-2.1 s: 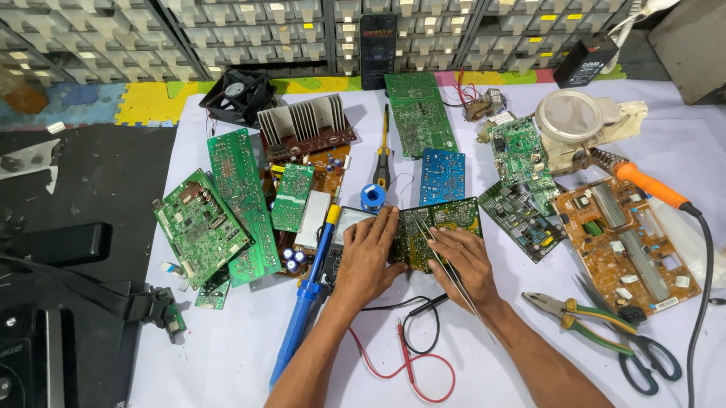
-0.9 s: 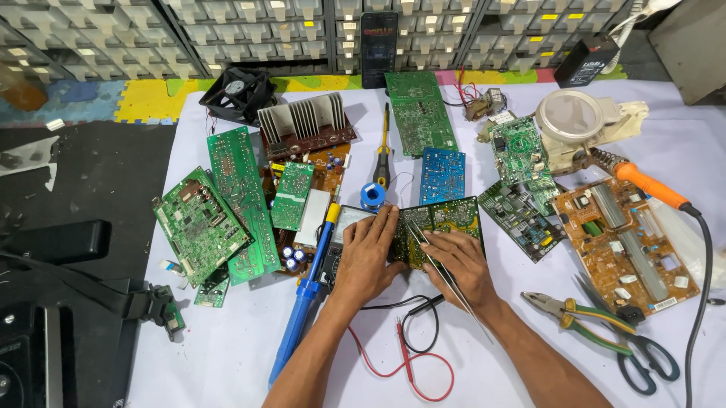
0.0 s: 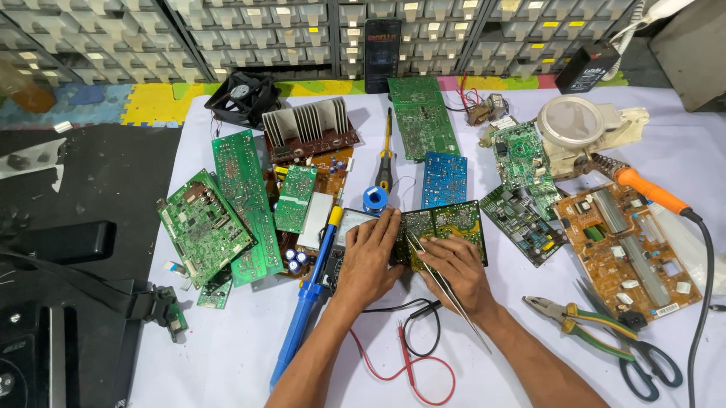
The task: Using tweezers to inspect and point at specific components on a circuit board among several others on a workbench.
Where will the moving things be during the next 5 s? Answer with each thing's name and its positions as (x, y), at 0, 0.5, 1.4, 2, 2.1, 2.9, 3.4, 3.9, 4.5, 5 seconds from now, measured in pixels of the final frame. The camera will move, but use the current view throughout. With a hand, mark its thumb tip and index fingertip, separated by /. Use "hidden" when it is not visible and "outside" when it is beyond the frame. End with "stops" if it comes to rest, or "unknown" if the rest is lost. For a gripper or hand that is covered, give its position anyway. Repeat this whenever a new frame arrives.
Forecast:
long metal tweezers: (446, 290) (451, 284) (454, 281) (454, 275) (451, 276) (453, 272) (452, 273) (457, 283) (452, 277) (452, 279)
right hand: (420, 268)/(418, 251) (424, 265)/(422, 244) (426, 262)/(425, 243) (432, 252)/(427, 236) (426, 252)/(424, 237) (431, 260)/(428, 244) stops

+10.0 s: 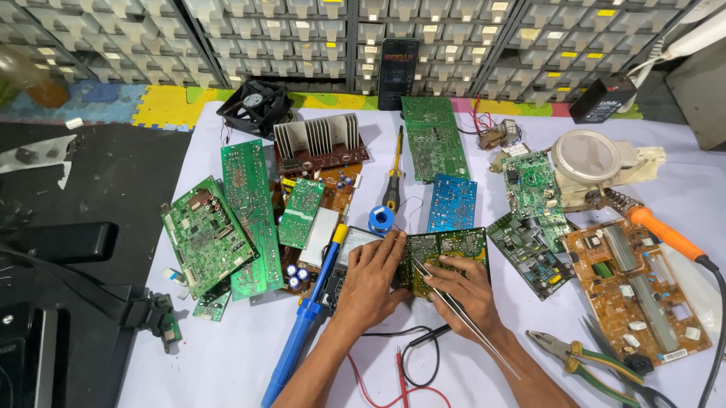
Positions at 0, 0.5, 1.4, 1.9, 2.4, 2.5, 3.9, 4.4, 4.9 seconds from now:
long metal tweezers: (461, 315) (457, 307) (456, 302) (453, 302) (456, 308) (454, 306) (459, 304) (455, 301) (453, 301)
left hand: (407, 292)/(403, 234) (408, 293)/(403, 234) (407, 293)/(405, 235) (407, 293)/(406, 233) (460, 394)/outside (462, 395)/outside (389, 346)/(352, 370) unknown
right hand: (432, 291)/(426, 278) (432, 286)/(431, 269) (433, 285)/(432, 267) (429, 284)/(425, 269) (429, 288)/(426, 272) (425, 287)/(424, 270) (433, 282)/(430, 267) (428, 279)/(424, 262) (426, 284)/(423, 265)

